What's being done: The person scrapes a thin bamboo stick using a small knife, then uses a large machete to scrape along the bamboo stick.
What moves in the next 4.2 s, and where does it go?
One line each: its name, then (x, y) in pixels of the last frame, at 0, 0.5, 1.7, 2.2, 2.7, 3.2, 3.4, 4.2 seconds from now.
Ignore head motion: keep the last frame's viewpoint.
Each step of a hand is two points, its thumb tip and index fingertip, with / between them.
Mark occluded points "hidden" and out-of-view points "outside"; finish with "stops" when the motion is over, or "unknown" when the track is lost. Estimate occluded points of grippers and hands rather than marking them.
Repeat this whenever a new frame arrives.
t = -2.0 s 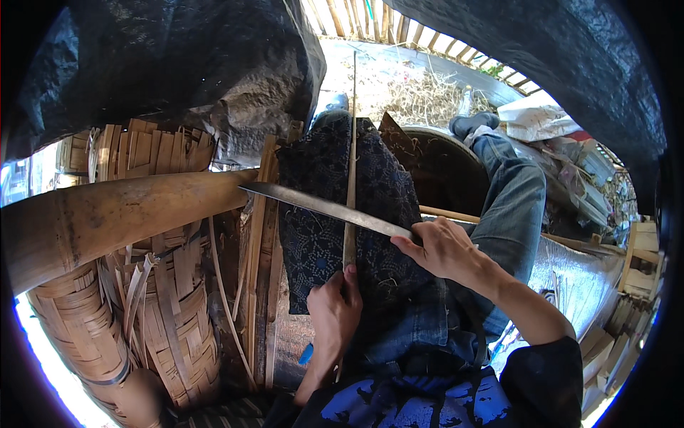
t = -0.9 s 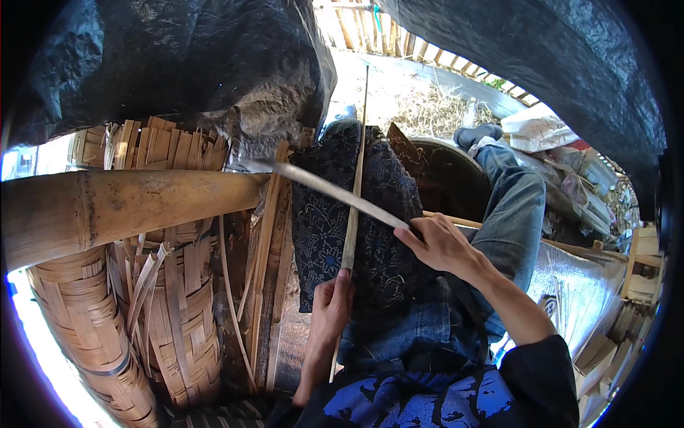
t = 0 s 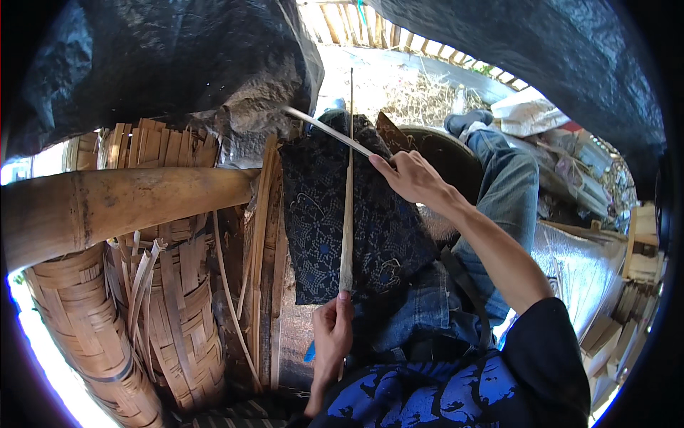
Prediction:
long steel machete: (337, 135) (338, 188) (350, 190) (347, 141) (338, 180) (342, 190) stops
thin bamboo stick: (348, 220) (345, 215) (357, 214) (349, 206) (347, 209) (354, 213) stops
left hand: (342, 290)/(346, 320) (333, 267)/(340, 297) (359, 277)/(351, 296) (351, 276)/(344, 297) (341, 241)/(336, 251) (356, 263)/(349, 267) (357, 263)/(351, 264) (360, 265)/(358, 243)
right hand: (375, 167)/(395, 178) (394, 217)/(423, 230) (404, 220)/(438, 227) (388, 174)/(416, 191) (389, 206)/(419, 217) (400, 219)/(430, 228) (405, 220)/(437, 227) (397, 224)/(428, 228)

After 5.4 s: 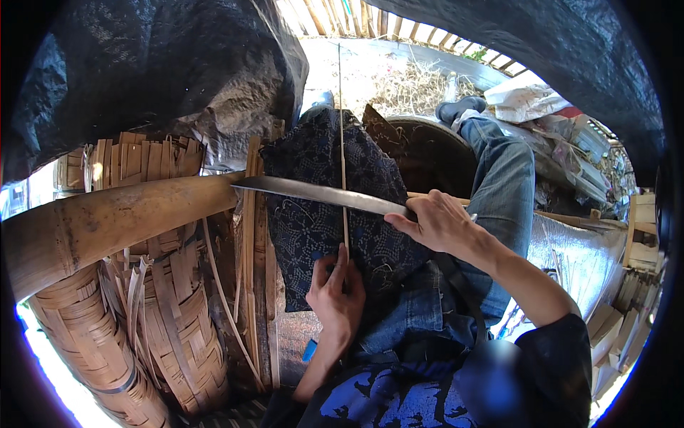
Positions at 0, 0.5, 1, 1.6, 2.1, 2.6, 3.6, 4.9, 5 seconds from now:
long steel machete: (328, 195) (333, 143) (324, 188) (326, 129) (326, 190) (316, 150) (323, 192) (317, 202) (317, 193)
thin bamboo stick: (345, 209) (355, 212) (344, 205) (346, 205) (341, 211) (347, 213) (339, 214) (327, 211) (327, 212)
left hand: (349, 266)/(343, 245) (351, 269)/(348, 251) (347, 267)/(341, 248) (345, 266)/(340, 250) (344, 261)/(335, 251) (351, 263)/(342, 252) (346, 254)/(338, 259) (328, 242)/(331, 256) (330, 242)/(331, 259)
right hand: (387, 221)/(424, 224) (373, 179)/(405, 191) (384, 214)/(421, 219) (372, 163)/(406, 180) (380, 216)/(418, 223) (361, 179)/(394, 191) (381, 222)/(415, 229) stops

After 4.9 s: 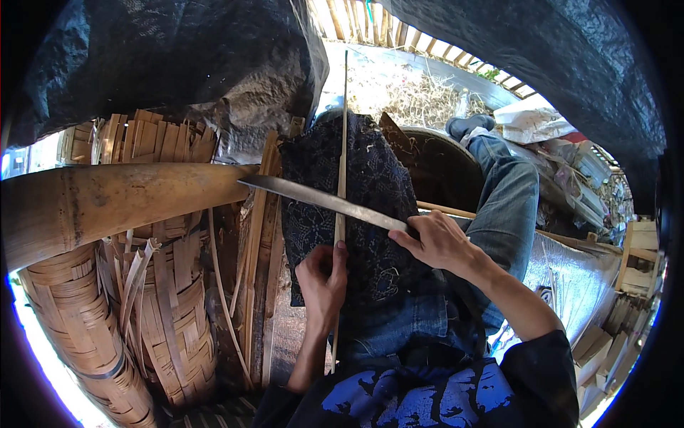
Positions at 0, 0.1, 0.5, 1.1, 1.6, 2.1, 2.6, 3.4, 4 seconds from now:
long steel machete: (331, 202) (332, 194) (325, 184) (334, 165) (333, 189) (343, 164) (344, 186) (343, 190) (331, 191)
thin bamboo stick: (341, 212) (341, 213) (342, 213) (341, 219) (347, 223) (348, 217) (356, 224) (354, 228) (346, 227)
left hand: (339, 243)/(339, 257) (342, 243)/(340, 259) (344, 250)/(341, 270) (340, 263)/(339, 279) (352, 260)/(342, 274) (350, 258)/(340, 272) (352, 253)/(344, 265) (343, 259)/(349, 278) (334, 264)/(347, 287)
right hand: (389, 236)/(420, 243) (389, 231)/(420, 240) (378, 215)/(410, 222) (384, 202)/(411, 215) (382, 219)/(416, 227) (390, 206)/(418, 227) (395, 224)/(426, 234) (394, 227)/(426, 241) (386, 228)/(412, 244)

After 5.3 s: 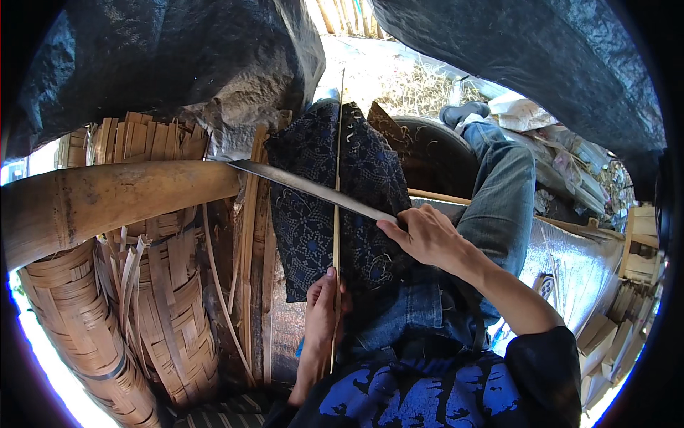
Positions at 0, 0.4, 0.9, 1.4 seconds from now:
long steel machete: (323, 193) (323, 162) (320, 196) (322, 179)
left hand: (327, 269)/(341, 291) (331, 281)/(345, 298) (326, 275)/(340, 295) (330, 285)/(345, 305)
right hand: (380, 225)/(411, 237) (366, 208)/(398, 212) (382, 226)/(415, 240) (369, 209)/(403, 229)

